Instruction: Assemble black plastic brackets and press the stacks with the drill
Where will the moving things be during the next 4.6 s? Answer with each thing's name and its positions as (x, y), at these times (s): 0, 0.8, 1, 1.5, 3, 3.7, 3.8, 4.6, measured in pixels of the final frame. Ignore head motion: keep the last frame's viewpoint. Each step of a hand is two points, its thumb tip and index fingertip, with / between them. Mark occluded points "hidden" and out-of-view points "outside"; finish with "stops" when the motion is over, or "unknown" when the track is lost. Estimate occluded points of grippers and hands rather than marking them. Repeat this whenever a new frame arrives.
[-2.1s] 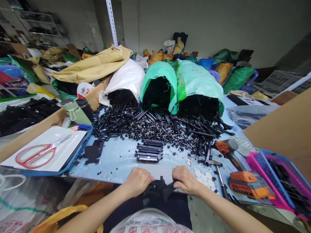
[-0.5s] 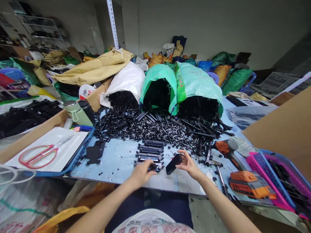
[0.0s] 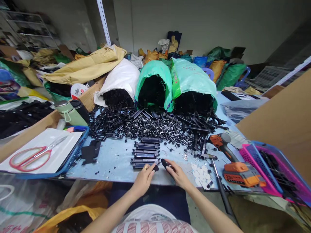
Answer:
black plastic bracket housing: (166, 165) (156, 163) (156, 171) (152, 178) (148, 176) (151, 176) (158, 173) (158, 173)
short black plastic lever: (155, 168) (152, 167) (150, 168) hidden hidden hidden hidden (153, 180)
left hand: (153, 172)/(156, 164) (152, 164)/(153, 156) (149, 168)/(147, 160) (154, 183)/(163, 177) (163, 191)/(159, 171) (169, 182)/(165, 169) (170, 160)/(172, 156) (142, 167)/(144, 164)
right hand: (167, 168)/(164, 161) (156, 169)/(155, 157) (157, 165)/(154, 155) (196, 129)/(194, 127) (169, 186)/(170, 182) (171, 181)/(172, 177) (175, 180)/(174, 176) (184, 150)/(182, 151)

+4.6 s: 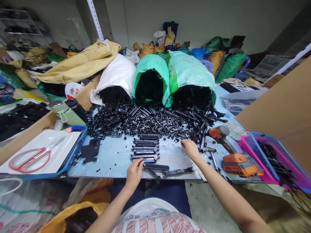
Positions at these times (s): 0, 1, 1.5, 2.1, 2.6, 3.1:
black plastic bracket housing: (156, 167) (157, 167) (154, 167) (151, 168) (150, 168) (162, 181)
short black plastic lever: (152, 173) (152, 173) (152, 173) (148, 175) (145, 176) hidden
left hand: (142, 163)/(143, 160) (146, 167)/(150, 163) (145, 171)/(145, 166) unknown
right hand: (183, 144)/(181, 145) (170, 166)/(169, 168) (163, 171)/(159, 165) (144, 171)/(137, 165) (147, 173)/(139, 167) (170, 176)/(175, 181)

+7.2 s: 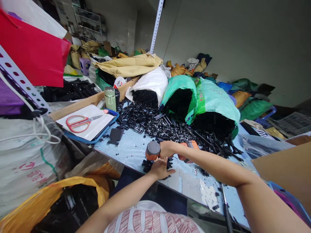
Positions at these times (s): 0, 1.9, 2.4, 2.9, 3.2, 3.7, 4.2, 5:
orange cordless drill: (169, 151) hidden (196, 156) (196, 163) (197, 169) (229, 181) (251, 183) (249, 187)
left hand: (176, 171)/(169, 156) (167, 182)/(165, 158) (167, 181)/(165, 158) (167, 180)/(166, 158) (167, 179)/(166, 158) (166, 178)/(166, 158) (169, 176)/(168, 175) (159, 184)/(156, 190)

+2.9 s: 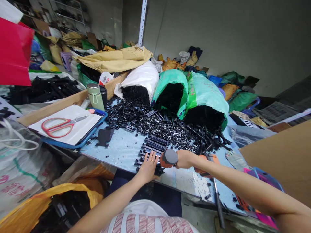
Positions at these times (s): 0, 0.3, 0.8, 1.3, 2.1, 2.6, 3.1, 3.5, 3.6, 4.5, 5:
orange cordless drill: (187, 161) (187, 167) (215, 175) (234, 174) (233, 177) stops
stack of black plastic brackets: (152, 154) (152, 154) (152, 154) (152, 154) (152, 154) (151, 159) (150, 160) (149, 156) (148, 156) (154, 162) (125, 177)
left hand: (161, 178)/(159, 156) (161, 177)/(159, 156) (159, 176)/(159, 156) (162, 175)/(162, 174) (152, 184)/(150, 189) (144, 175)/(145, 180) (147, 163)/(145, 162) (138, 153)/(138, 155) (138, 153)/(138, 154) (152, 161)/(146, 161) (115, 179)/(111, 173)
right hand: (178, 166)/(178, 166) (179, 173)/(179, 170) (203, 168)/(200, 164) (226, 162)/(232, 167) (162, 145)/(157, 140) (150, 169)/(149, 163) (156, 154)/(149, 159) (159, 136)/(157, 141) (158, 137)/(156, 142) (155, 152)/(154, 147) (119, 173)/(116, 158)

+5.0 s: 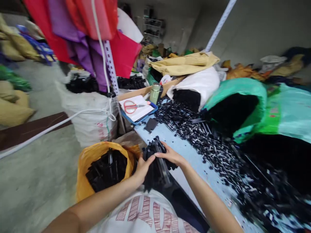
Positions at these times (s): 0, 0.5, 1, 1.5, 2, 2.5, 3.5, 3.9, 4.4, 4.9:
black plastic bracket housing: hidden hidden hidden hidden (206, 122) (216, 152) (200, 179) (208, 170) (193, 174) (187, 170)
short black plastic lever: hidden hidden hidden hidden (181, 152) (180, 162) (192, 165) (202, 165) hidden hidden
right hand: (157, 154)/(156, 143) (124, 167)/(127, 155) (166, 175)/(164, 170) (186, 165)/(183, 162) (204, 125)/(206, 122) (213, 155)/(213, 150) (202, 169)/(198, 162) (205, 170)/(207, 160) (234, 184)/(230, 180) (263, 203)/(255, 205)

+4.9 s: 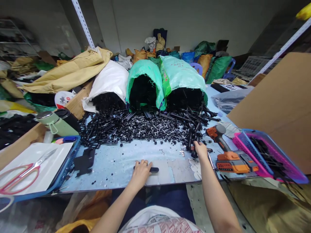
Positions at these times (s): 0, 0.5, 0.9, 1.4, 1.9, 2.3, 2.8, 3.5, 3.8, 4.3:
black plastic bracket housing: (147, 170) (147, 169) (146, 168) (146, 166) (148, 164) (148, 164) (149, 164) (154, 165) (154, 165) (159, 168)
long black plastic arm: (195, 150) (167, 173) (166, 169) (165, 165) (166, 165) (166, 165) (166, 165) (170, 164) (170, 164) hidden
left hand: (150, 169)/(153, 164) (154, 167)/(158, 161) (161, 176)/(157, 161) (159, 169)/(155, 159) (128, 149)/(127, 153) (137, 161)/(135, 170) (139, 162)/(139, 161) (160, 172)/(157, 160) (160, 170)/(157, 161) (155, 169)/(152, 167)
right hand: (192, 139)/(192, 143) (166, 178)/(167, 173) (164, 172)/(168, 169) (164, 168)/(167, 164) (162, 144)/(161, 142) (165, 146)/(162, 144) (162, 157)/(161, 158) (164, 169)/(159, 160) (163, 169)/(158, 160) (164, 170)/(169, 166)

